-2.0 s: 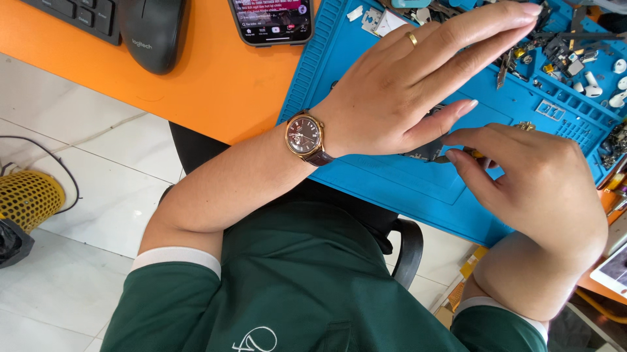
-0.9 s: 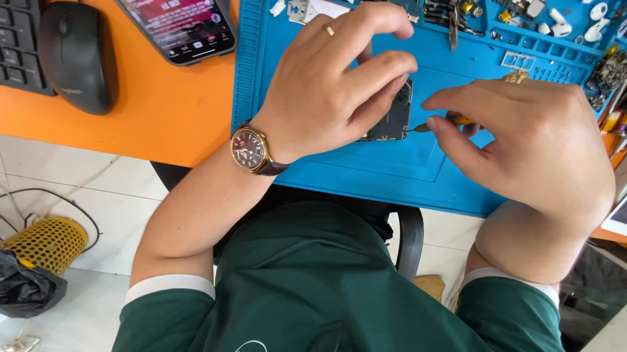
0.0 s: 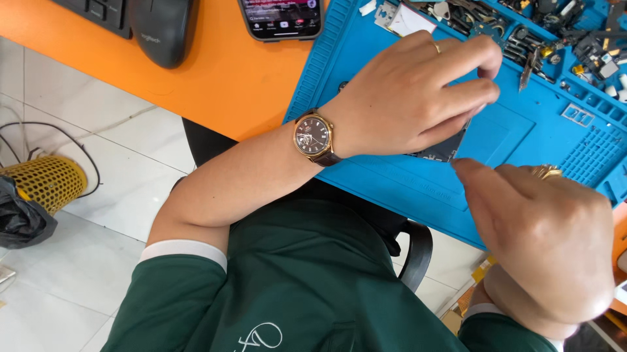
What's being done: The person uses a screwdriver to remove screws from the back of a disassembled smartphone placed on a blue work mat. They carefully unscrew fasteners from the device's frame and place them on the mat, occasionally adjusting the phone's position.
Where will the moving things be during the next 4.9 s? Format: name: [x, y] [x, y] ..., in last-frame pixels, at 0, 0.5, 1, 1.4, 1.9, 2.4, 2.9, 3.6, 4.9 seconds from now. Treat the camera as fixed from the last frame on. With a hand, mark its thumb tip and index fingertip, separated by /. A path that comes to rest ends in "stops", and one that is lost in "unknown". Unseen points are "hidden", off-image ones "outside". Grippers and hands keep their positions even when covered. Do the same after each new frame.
small yellow-handled screwdriver: [501, 169] [494, 176] [504, 172] [499, 174] [508, 170] [506, 171] [512, 167] [517, 164] hidden
left hand: [481, 98]/[476, 96] [479, 103]/[481, 98] [432, 62]/[469, 75] outside/[356, 3] outside/[357, 32] outside/[438, 44] [496, 87]/[498, 57] [472, 102]/[456, 112] [470, 162]/[469, 147]
right hand: [467, 187]/[461, 163] [472, 182]/[468, 155] [475, 174]/[485, 136] [481, 172]/[473, 149] [481, 173]/[489, 131] [474, 178]/[484, 137] [479, 168]/[492, 132] [495, 148]/[492, 134] [467, 180]/[472, 154]

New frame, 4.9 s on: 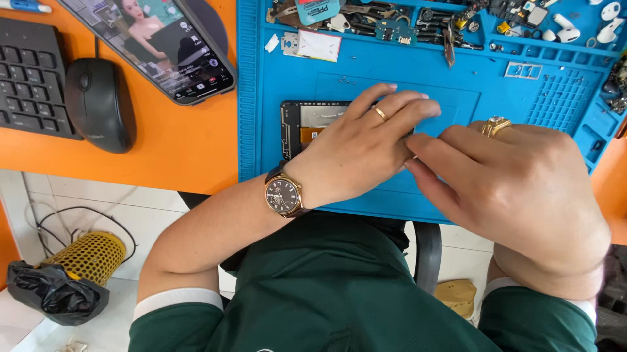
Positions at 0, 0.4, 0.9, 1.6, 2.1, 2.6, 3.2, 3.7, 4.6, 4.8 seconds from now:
disassembled black smartphone: [347, 131] [347, 131] [347, 131] [347, 131] [347, 131] [347, 131] [347, 131] [353, 131] [349, 123] [341, 118]
small yellow-handled screwdriver: hidden [471, 168] [469, 160] [471, 155] [468, 154] [466, 153] [464, 122] [460, 147] [487, 123] [509, 95]
left hand: [422, 153]/[417, 138] [408, 146]/[407, 132] [329, 42]/[314, 53] [337, 53]/[320, 59] [351, 68]/[324, 57] [358, 70]/[346, 72] [356, 83]/[355, 87] [318, 138]/[309, 127] [366, 148]/[363, 89] [379, 150]/[370, 87]
right hand: [417, 175]/[414, 149] [440, 174]/[442, 154] [439, 163]/[442, 135] [453, 152]/[446, 131] [457, 136]/[448, 126] [457, 135]/[448, 126] [440, 101]/[437, 95] [451, 118]/[428, 121] [469, 98]/[469, 76] [487, 66]/[482, 50]

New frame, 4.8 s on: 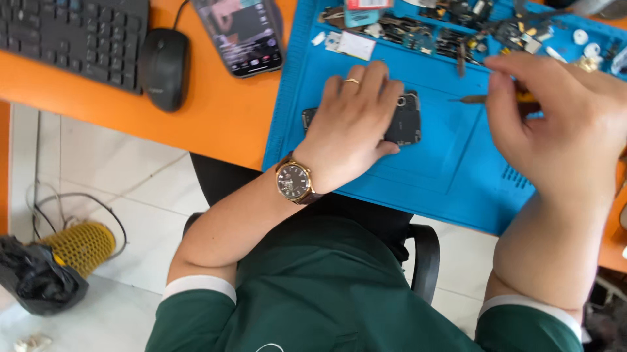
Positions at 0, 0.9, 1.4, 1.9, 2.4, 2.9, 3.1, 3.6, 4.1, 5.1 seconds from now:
disassembled black smartphone: [362, 123] [411, 145] [315, 166] [334, 147] [350, 143] [357, 142] [357, 144] [348, 141] [333, 139] [333, 139]
small yellow-handled screwdriver: [509, 99] [533, 86] [505, 102] [497, 98] [452, 123] [442, 130] [441, 133] [439, 132] [444, 130] [442, 135]
left hand: [394, 150]/[395, 89] [441, 142]/[418, 136] [271, 148]/[255, 175] [291, 150]/[278, 172] [297, 132]/[286, 151] [309, 123]/[291, 146] [317, 121]/[295, 150] [315, 114]/[290, 136] [312, 84]/[261, 37] [404, 133]/[395, 114]
right hand: [493, 73]/[489, 62] [527, 54]/[526, 58] [495, 81]/[496, 64] [494, 81]/[493, 65] [436, 105]/[432, 99] [422, 119]/[418, 111] [419, 131]/[419, 109] [418, 132]/[416, 110] [421, 132]/[431, 105] [431, 131]/[422, 118]

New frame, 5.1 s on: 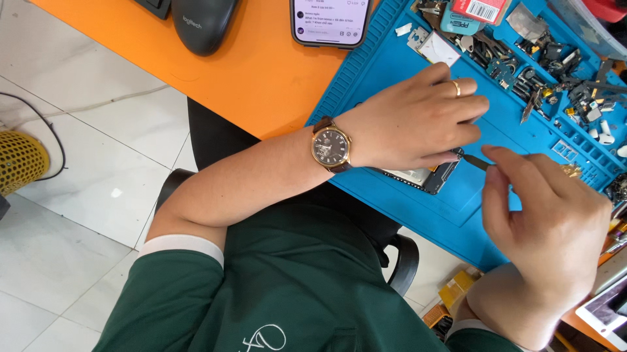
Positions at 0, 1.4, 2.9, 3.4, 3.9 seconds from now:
small yellow-handled screwdriver: [504, 173] [512, 169] [529, 169] stops
left hand: [457, 156]/[457, 133] [454, 127]/[451, 136] [362, 82]/[317, 7] [342, 28]/outside [348, 62]/outside
right hand: [493, 165]/[487, 149] [485, 163]/[491, 151] [523, 155]/[530, 154] [515, 158]/[522, 155] [511, 162]/[516, 160]

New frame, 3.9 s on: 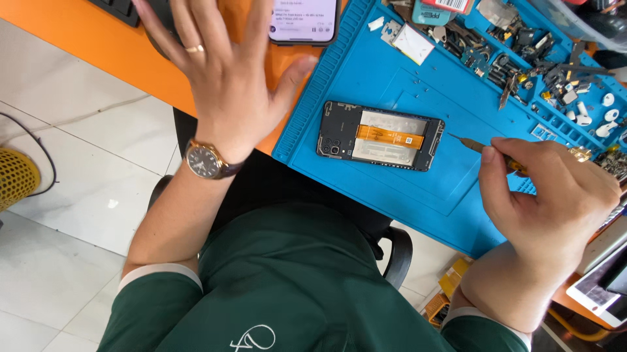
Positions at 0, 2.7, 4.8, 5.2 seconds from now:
small yellow-handled screwdriver: [504, 157] [495, 160] [490, 160] [488, 160]
left hand: [321, 59]/outside [227, 1]/outside unknown
right hand: [489, 149]/[493, 147] [484, 147]/[484, 148] [473, 151]/[478, 146] [472, 152]/[476, 147]

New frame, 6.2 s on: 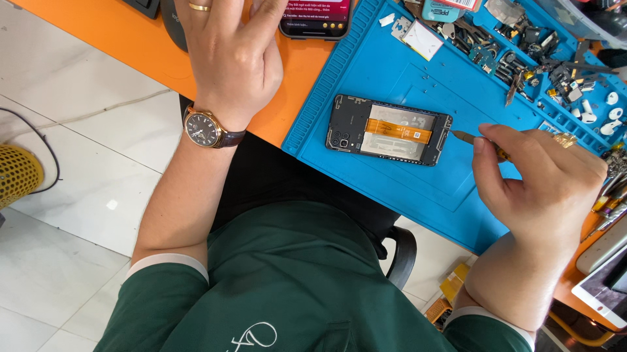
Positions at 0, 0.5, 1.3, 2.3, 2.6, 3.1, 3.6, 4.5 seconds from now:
small yellow-handled screwdriver: [495, 148] [495, 147] [515, 134] [509, 154] [506, 156] [511, 152] stops
left hand: [257, 7]/outside [259, 7]/outside [330, 95]/[354, 69] [365, 145]/[369, 116] stops
right hand: [479, 139]/[482, 132] [480, 136]/[483, 133] [506, 119]/[510, 106] [486, 128]/[497, 109] [485, 129]/[495, 111] [494, 123]/[498, 109] [489, 126]/[499, 107] [488, 126]/[498, 105]

